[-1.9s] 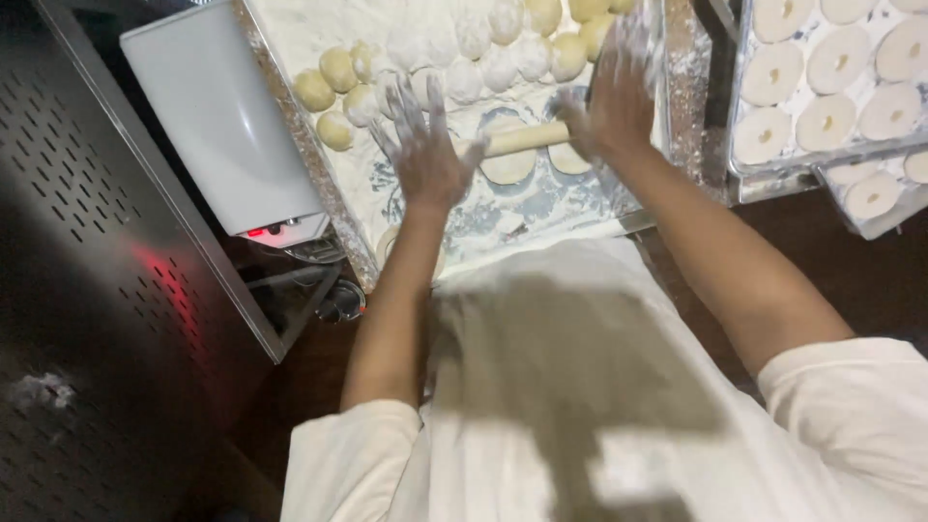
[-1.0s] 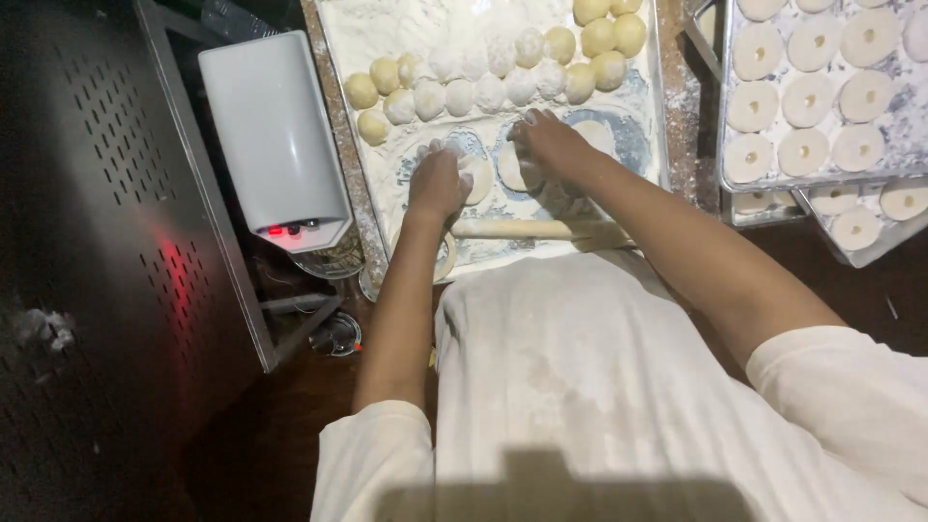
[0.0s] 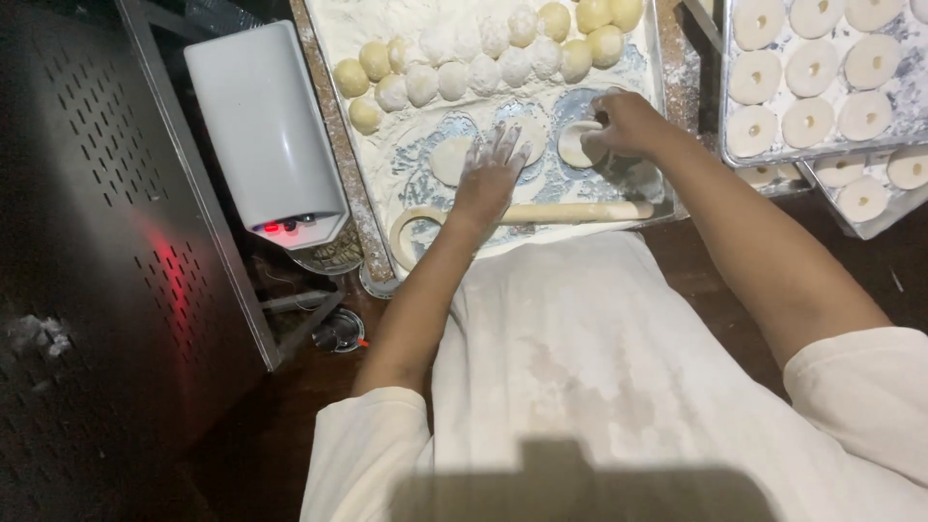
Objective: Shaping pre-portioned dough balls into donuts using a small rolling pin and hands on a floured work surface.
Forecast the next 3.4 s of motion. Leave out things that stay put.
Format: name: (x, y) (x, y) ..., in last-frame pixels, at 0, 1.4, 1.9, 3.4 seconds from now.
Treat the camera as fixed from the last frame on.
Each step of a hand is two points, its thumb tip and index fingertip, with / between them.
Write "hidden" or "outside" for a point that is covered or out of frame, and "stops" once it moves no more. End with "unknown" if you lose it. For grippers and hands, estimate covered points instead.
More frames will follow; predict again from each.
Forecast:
wooden rolling pin: (558, 213) (530, 111) (540, 124) (546, 212)
wooden ring: (422, 239) (422, 239) (422, 239) (468, 176)
flattened dough disc: (454, 160) (454, 160) (454, 160) (477, 176)
left hand: (493, 175)/(525, 147) (504, 157)/(477, 104) (515, 181)/(473, 140) (492, 206)/(462, 159)
right hand: (586, 140)/(598, 139) (570, 109)/(599, 74) (572, 153)/(598, 96) (590, 203)/(589, 181)

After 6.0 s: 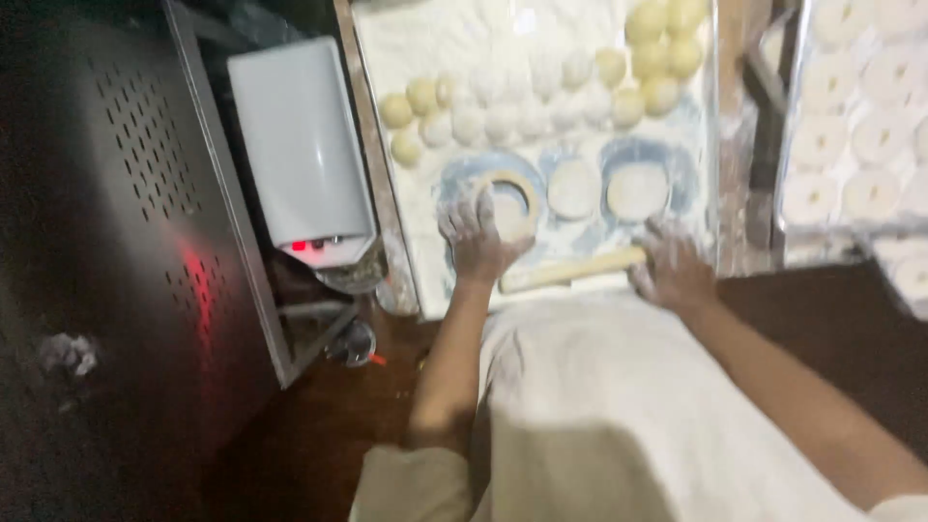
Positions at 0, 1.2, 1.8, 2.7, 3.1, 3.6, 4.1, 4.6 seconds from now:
wooden rolling pin: (597, 264) (587, 266) (598, 268) (599, 264) (585, 277) (582, 269) (597, 249) (577, 271)
wooden ring: (502, 206) (477, 190) (578, 210) (571, 189) (557, 174) (555, 187) (603, 185) (577, 183)
flattened dough disc: (505, 210) (478, 189) (467, 187) stops
flattened dough disc: (574, 190) (574, 190) (567, 215) (557, 189) (551, 179) (545, 183) (593, 188) (578, 186)
left hand: (517, 154)/(438, 129) (516, 210)/(439, 186) (588, 252)/(584, 190) (576, 209)/(573, 164) (582, 208)/(547, 151) (578, 219)/(548, 157) (601, 225)/(607, 156) (596, 219)/(570, 159)
right hand: (634, 214)/(659, 186) (628, 262)/(648, 246) (635, 267)/(648, 244) (637, 274)/(648, 247) (622, 291)/(634, 263) (620, 288)/(628, 256) (643, 256)/(652, 228) (614, 285)/(620, 254)

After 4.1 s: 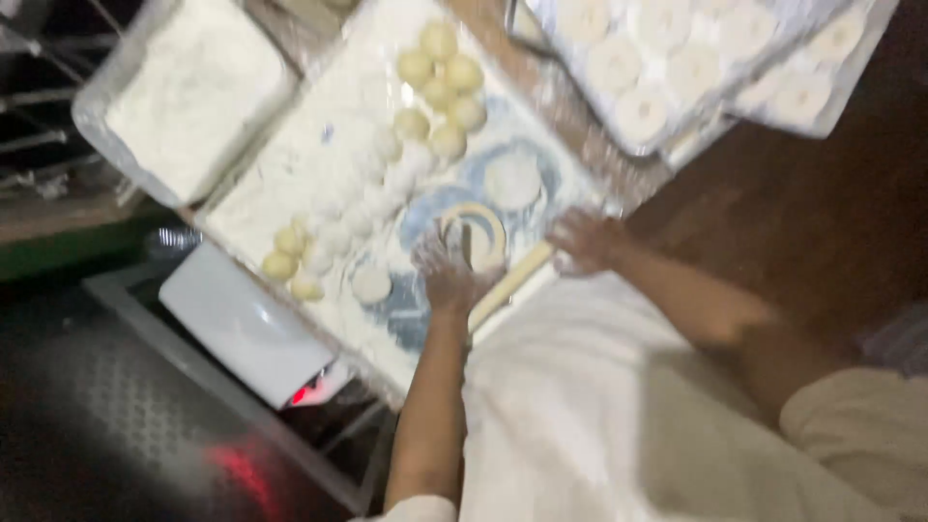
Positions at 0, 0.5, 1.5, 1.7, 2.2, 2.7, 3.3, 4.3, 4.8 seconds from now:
wooden rolling pin: (522, 273) (522, 297) (538, 293) (537, 294) (536, 291) (535, 282) stops
wooden ring: (470, 239) (451, 249) (523, 210) (517, 196) (505, 196) (518, 211) (529, 199) (531, 196) (541, 225)
flattened dough disc: (470, 241) (457, 247) (447, 258) stops
flattened dough disc: (512, 181) (512, 181) (520, 215) (511, 202) (502, 201) (509, 216) (514, 200) (524, 197) (531, 228)
left hand: (495, 268)/(454, 219) (487, 266)/(431, 236) (543, 241)/(512, 193) (552, 223)/(496, 178) (538, 220)/(496, 173) (542, 227)/(518, 196) (574, 228)/(511, 184) (563, 216)/(521, 172) (564, 240)/(548, 205)
right hand: (556, 262)/(546, 235) (553, 297)/(541, 267) (549, 289)/(554, 265) (548, 290)/(552, 265) (552, 279)/(556, 261) (598, 206)/(594, 197) (585, 220)/(599, 197) (599, 208)/(606, 183) (576, 227)/(581, 202)

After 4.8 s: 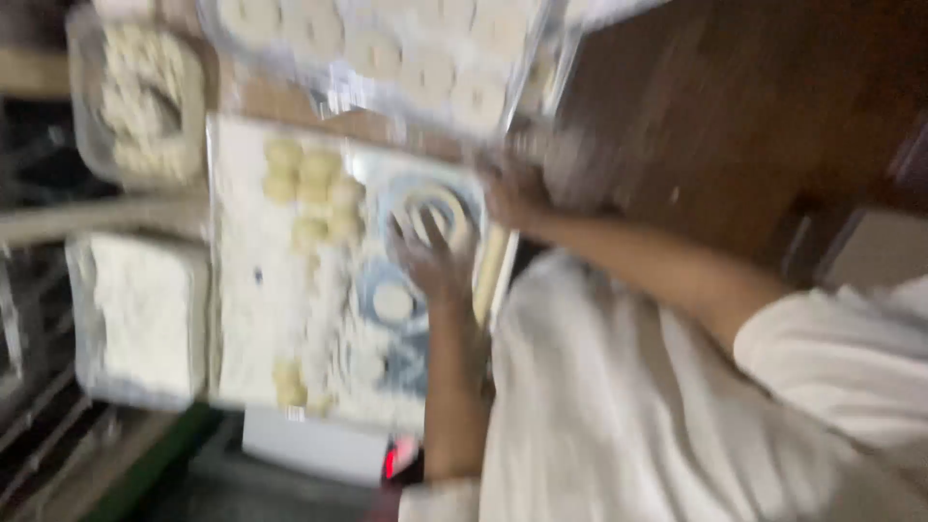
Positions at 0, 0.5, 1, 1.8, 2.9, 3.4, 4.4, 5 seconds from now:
wooden ring: (432, 222) (428, 188) (424, 200) (417, 195) (429, 179) (390, 264) (377, 331) (372, 266)
flattened dough disc: (368, 364) (368, 364) (368, 364) (368, 364) (368, 364) (368, 364) (359, 344) (365, 282)
flattened dough disc: (393, 302) (393, 302) (393, 302) (393, 302) (393, 302) (387, 288) (406, 249) (406, 249)
flattened dough disc: (431, 223) (428, 183) (422, 198) (413, 195) (424, 197) (423, 188) stops
left hand: (468, 217)/(421, 207) (440, 176)/(398, 167) (450, 193)/(403, 187) (467, 200)/(379, 200) (467, 221)/(411, 197) (421, 287)/(369, 282) (405, 344)/(342, 369) (426, 330)/(353, 350)
right hand: (485, 186)/(475, 163) (483, 174)/(473, 152) (478, 165)/(479, 149) (488, 171)/(477, 152) (499, 204)/(508, 174) (491, 313)/(492, 301) (477, 324)/(473, 303) (466, 338)/(459, 315)

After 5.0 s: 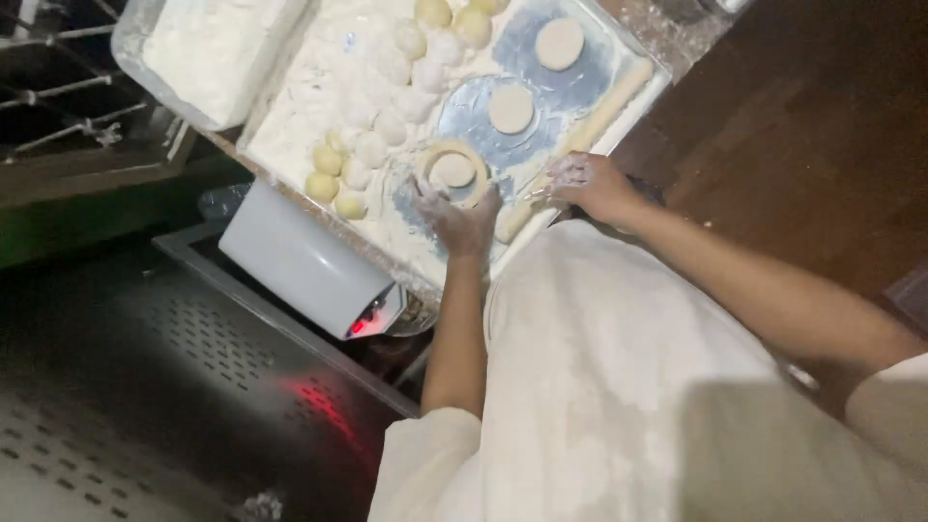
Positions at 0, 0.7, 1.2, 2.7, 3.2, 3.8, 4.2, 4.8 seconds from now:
wooden ring: (451, 173) (440, 286) stops
flattened dough disc: (452, 171) (450, 200) stops
flattened dough disc: (510, 107) (510, 107) (510, 107) (510, 107) (510, 107) (510, 107) (510, 107) (519, 145)
small metal hole cutter: hidden (501, 229) (456, 209) (522, 148) (533, 123) (573, 87) (541, 139) hidden
left hand: (497, 238)/(420, 229) (492, 225)/(499, 217) (460, 207)/(471, 218) (524, 146)/(529, 155) (537, 111)/(547, 114) (574, 84)/(577, 99) (551, 140)/(559, 151) (529, 156)/(502, 136)
right hand: (545, 250)/(543, 227) (513, 217)/(509, 205) (547, 222)/(544, 211) (549, 197)/(548, 179) (554, 192)/(561, 185) (548, 199)/(549, 179) (571, 140)/(584, 122) (559, 122)/(556, 88)

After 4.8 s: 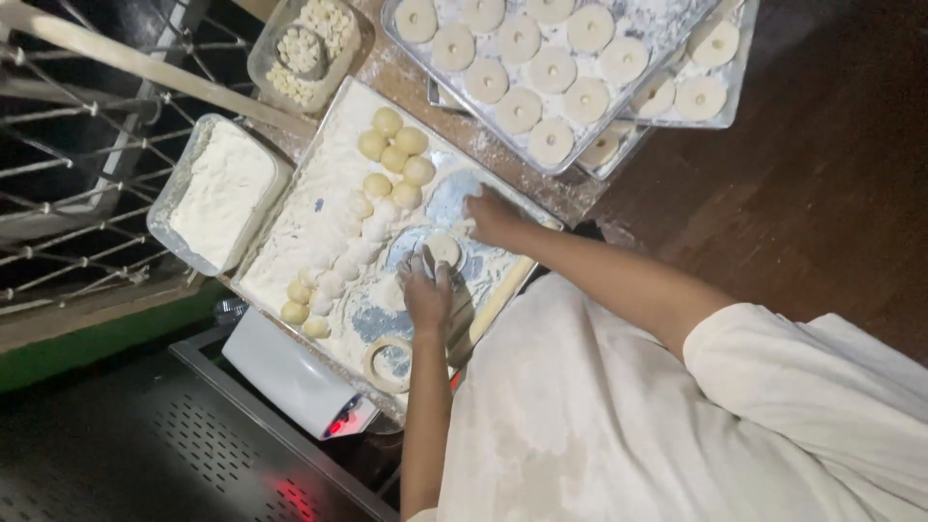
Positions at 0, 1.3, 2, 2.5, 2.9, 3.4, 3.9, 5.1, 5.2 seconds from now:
flattened dough disc: (442, 252) (427, 279) (438, 268) (583, 100) (672, 0) (665, 6) (668, 3) (579, 38) (579, 38)
left hand: (442, 267)/(422, 250) (424, 277)/(400, 279) (423, 267)/(428, 266) (519, 122)/(496, 104) (452, 209)/(444, 193) (452, 228)/(443, 222) (428, 243)/(425, 234) (406, 297)/(380, 295) (404, 299)/(375, 298)
right hand: (470, 236)/(468, 208) outside outside (607, 15)/(557, 71) outside (657, 32)/outside (667, 28)/outside (588, 52)/(564, 39) (545, 96)/(517, 82)

